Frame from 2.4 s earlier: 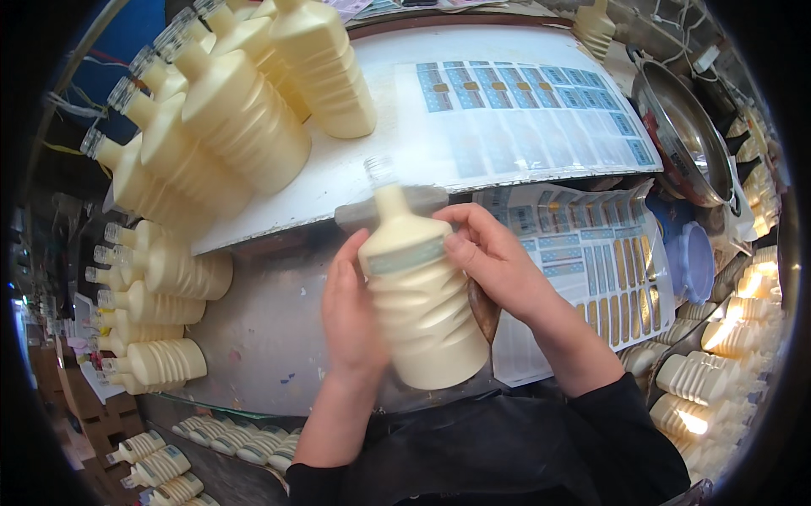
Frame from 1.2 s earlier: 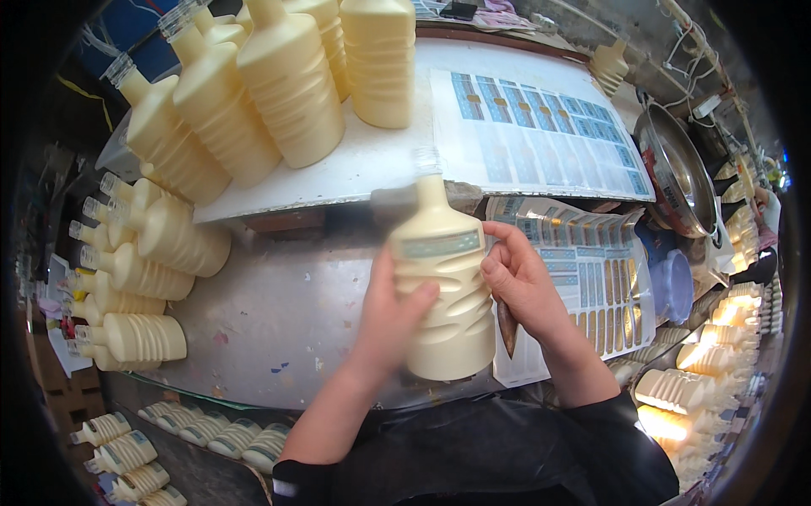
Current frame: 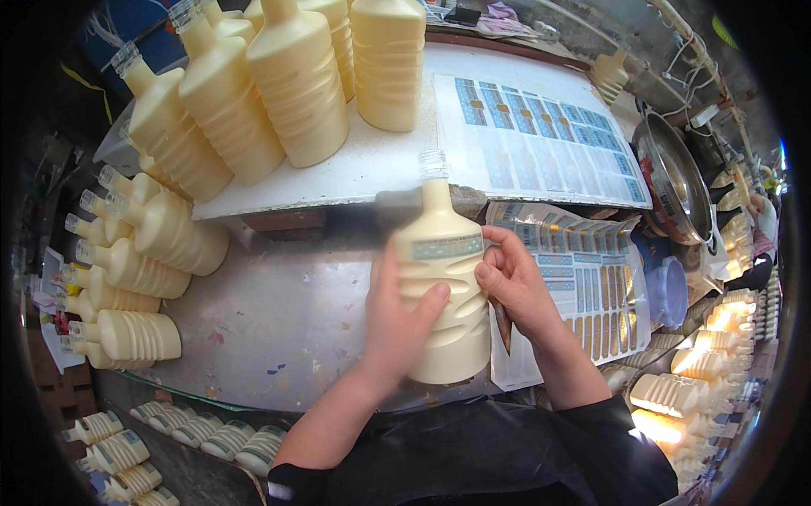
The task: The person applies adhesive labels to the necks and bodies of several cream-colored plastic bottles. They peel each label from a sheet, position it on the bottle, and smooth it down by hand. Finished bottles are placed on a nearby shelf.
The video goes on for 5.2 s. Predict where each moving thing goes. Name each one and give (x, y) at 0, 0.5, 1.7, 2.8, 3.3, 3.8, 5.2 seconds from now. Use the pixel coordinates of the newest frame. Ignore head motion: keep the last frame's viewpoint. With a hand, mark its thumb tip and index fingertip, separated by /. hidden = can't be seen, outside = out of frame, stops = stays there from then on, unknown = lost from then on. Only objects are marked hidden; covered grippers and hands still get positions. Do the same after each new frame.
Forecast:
brown flat scraper: (503, 324) (502, 323) (491, 314) (498, 305) (501, 304) (493, 311) (485, 188)
left hand: (442, 287)/(406, 234) (443, 287)/(405, 235) (374, 242)/(388, 227) (379, 241)/(393, 225) (386, 244)/(396, 227) (381, 246)/(386, 228) (377, 241)/(392, 228)
right hand: (475, 266)/(474, 234) (474, 266)/(474, 234) (462, 244)/(461, 225) (470, 234)/(464, 226) (482, 235)/(467, 224) (465, 241)/(458, 227) (495, 174)/(505, 148)

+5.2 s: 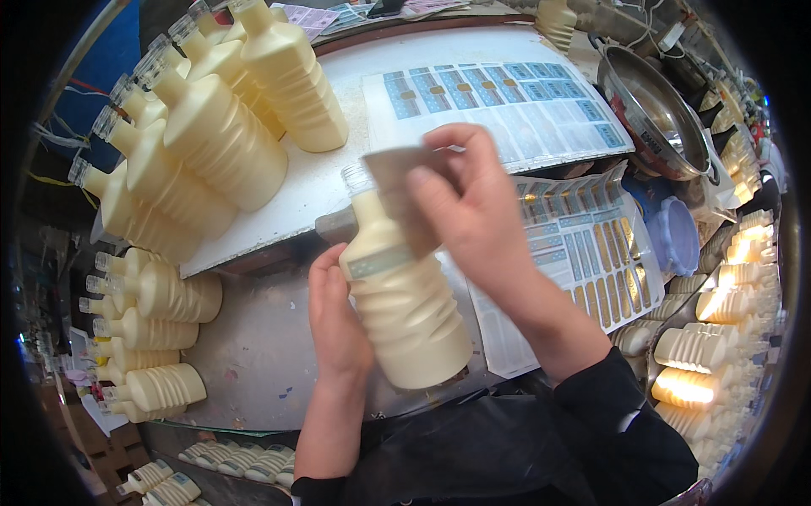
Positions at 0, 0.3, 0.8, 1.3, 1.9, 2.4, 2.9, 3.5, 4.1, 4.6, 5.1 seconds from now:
cream ribbed bottle: (399, 297) (403, 299) (407, 307) (410, 295) (412, 296) (416, 312) (411, 295) (408, 293) (409, 294) (405, 286) (397, 285)
brown flat scraper: (408, 190) (394, 206) (363, 213) (424, 201) (390, 211) (343, 207) (422, 203) (404, 204) (368, 204) (421, 182) (492, 212)
left hand: (329, 265)/(347, 246) (349, 265)/(346, 249) (408, 284)/(359, 247) (376, 263)/(363, 247) (424, 294)/(356, 251) (428, 290)/(355, 246) (365, 256)/(365, 245) (411, 303)/(368, 255) (384, 265)/(362, 243) (347, 258)/(367, 243) (410, 320)/(364, 273)
right hand: (413, 173)/(421, 141) (406, 201)/(407, 167) (378, 225)/(371, 174) (434, 199)/(430, 166) (402, 212)/(390, 180) (358, 232)/(347, 197) (432, 201)/(422, 173) (416, 201)/(403, 174) (386, 209)/(379, 181) (434, 200)/(431, 172) (375, 298)/(363, 289)

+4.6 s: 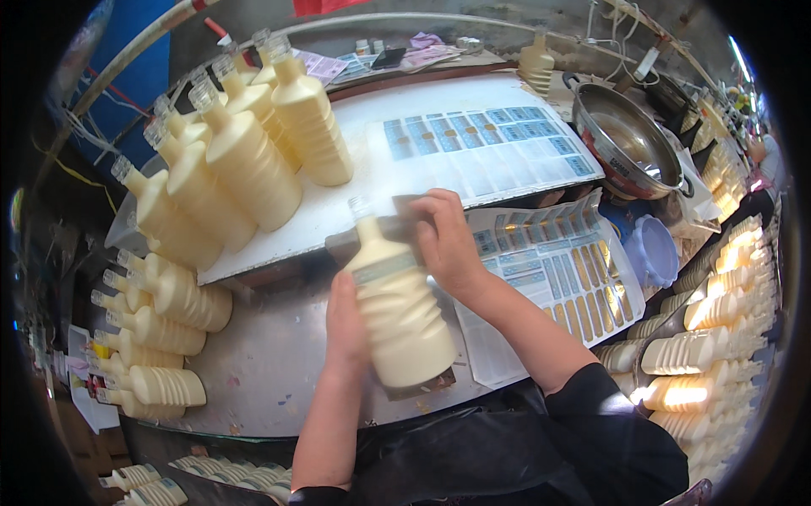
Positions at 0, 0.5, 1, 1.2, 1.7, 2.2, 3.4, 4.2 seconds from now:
brown flat scraper: (409, 213) (470, 237) (521, 259) (558, 228) hidden hidden (464, 391) (470, 391)
blue rectangular label: (578, 166) (578, 166) (578, 166) (578, 166) (563, 173) (404, 361) (411, 360) (411, 359)
left hand: (347, 276)/(365, 266) (401, 330)/(361, 289) (405, 353)/(351, 310) (403, 356)/(349, 313) (404, 360)/(345, 319) (419, 381)/(352, 329) (403, 355)/(352, 323) (397, 356)/(352, 322)
right hand: (421, 227)/(417, 204) (370, 303)/(360, 294) (513, 215)/(512, 234) (568, 185)/(565, 176) (574, 191)/(571, 180) (444, 359)/(424, 353) (421, 356)/(436, 313) (424, 359)/(428, 316)

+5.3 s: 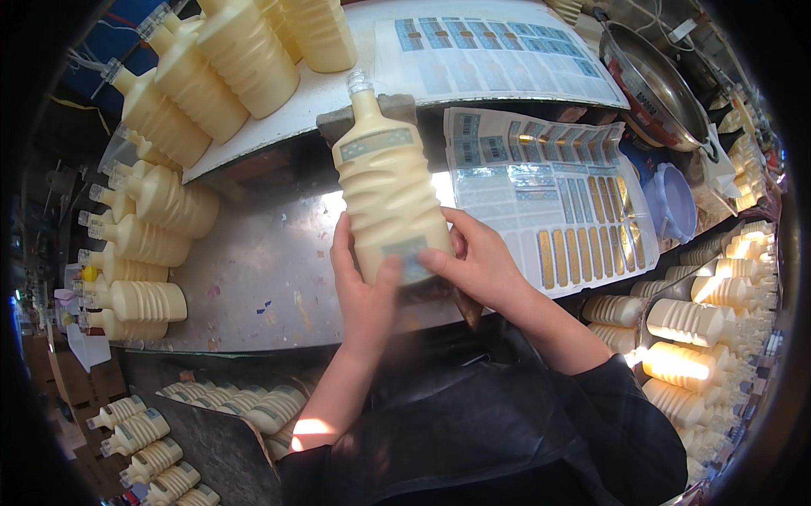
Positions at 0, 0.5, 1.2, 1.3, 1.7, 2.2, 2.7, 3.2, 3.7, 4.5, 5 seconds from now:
brown flat scraper: (469, 307) (467, 306) (420, 225) (432, 215) (423, 251) (439, 252) (453, 253) (453, 248) (434, 267) (433, 235) (452, 274)
left hand: (394, 257)/(345, 215) (395, 257)/(345, 215) (410, 266)/(346, 215) (403, 262)/(347, 216) (375, 251)/(350, 219) (332, 248)/(346, 224) (391, 244)/(345, 215) (390, 241)/(346, 212) (402, 265)/(350, 228) (403, 273)/(360, 237) (390, 274)/(346, 238)
right hand: (422, 256)/(431, 215) (422, 256)/(431, 216) (442, 225)/(432, 204) (451, 234)/(442, 218) (444, 287)/(431, 269) (399, 320)/(393, 306) (455, 245)/(466, 219) (462, 238)/(468, 212) (440, 300)/(418, 288) (446, 247)/(442, 227) (433, 305)/(419, 295)

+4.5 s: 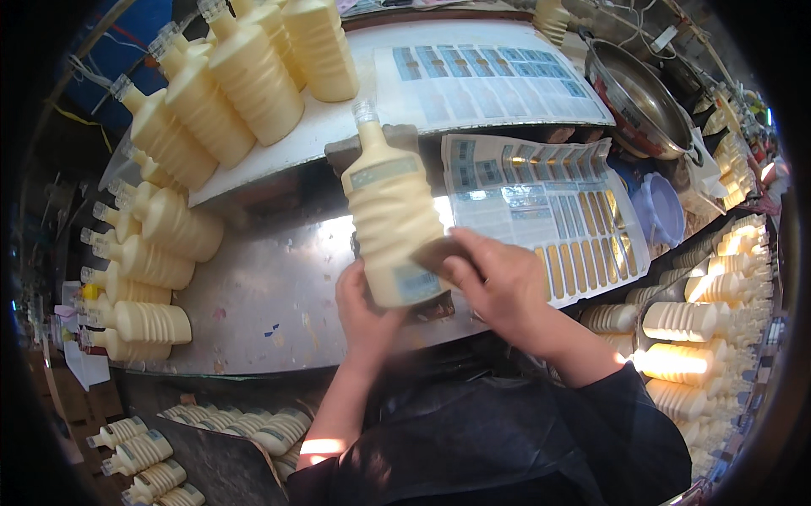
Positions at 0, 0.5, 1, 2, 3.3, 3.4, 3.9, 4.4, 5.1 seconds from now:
cream ribbed bottle: (394, 216) (385, 217) (394, 209) (394, 214) (395, 200) stops
brown flat scraper: (437, 256) (456, 292) (472, 324) hidden (483, 294) (474, 267) (449, 235) (438, 238) (450, 234)
gold strip label: (541, 268) (541, 268) (541, 268) (541, 268) (406, 230) (393, 208) (383, 194) (377, 195) (375, 196)
left hand: (405, 294)/(363, 260) (394, 296)/(352, 261) (395, 293)/(369, 260) (395, 270)/(338, 218) (384, 224)/(385, 215) (369, 208)/(370, 201) (359, 196)/(349, 202) (345, 194)/(346, 199) (347, 190)/(337, 171)
right hand: (449, 267)/(445, 248) (440, 322)/(427, 312) (448, 265)/(438, 242) (546, 303)/(544, 285) (431, 236)/(420, 235) (426, 205)/(417, 210) (412, 179)/(421, 184) (406, 180)/(418, 185) (403, 183)/(419, 175)

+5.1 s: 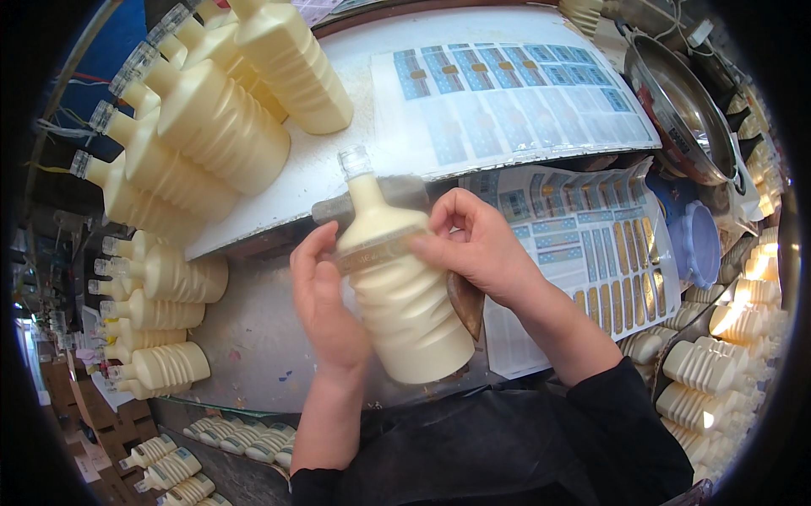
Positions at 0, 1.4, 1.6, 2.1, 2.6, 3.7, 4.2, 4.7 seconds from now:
brown flat scraper: (465, 304) (474, 298) (459, 302) (467, 292) (463, 302) (461, 302) (461, 302) (454, 208)
left hand: (344, 259)/(332, 233) (373, 254)/(349, 230) (371, 253)/(350, 228) stops
right hand: (411, 243)/(430, 229) (421, 225)/(410, 212) (413, 231)/(405, 216) (419, 221)/(404, 212) (416, 232)/(403, 216) (411, 236)/(410, 216) (410, 237)/(409, 216) (457, 188)/(439, 177)

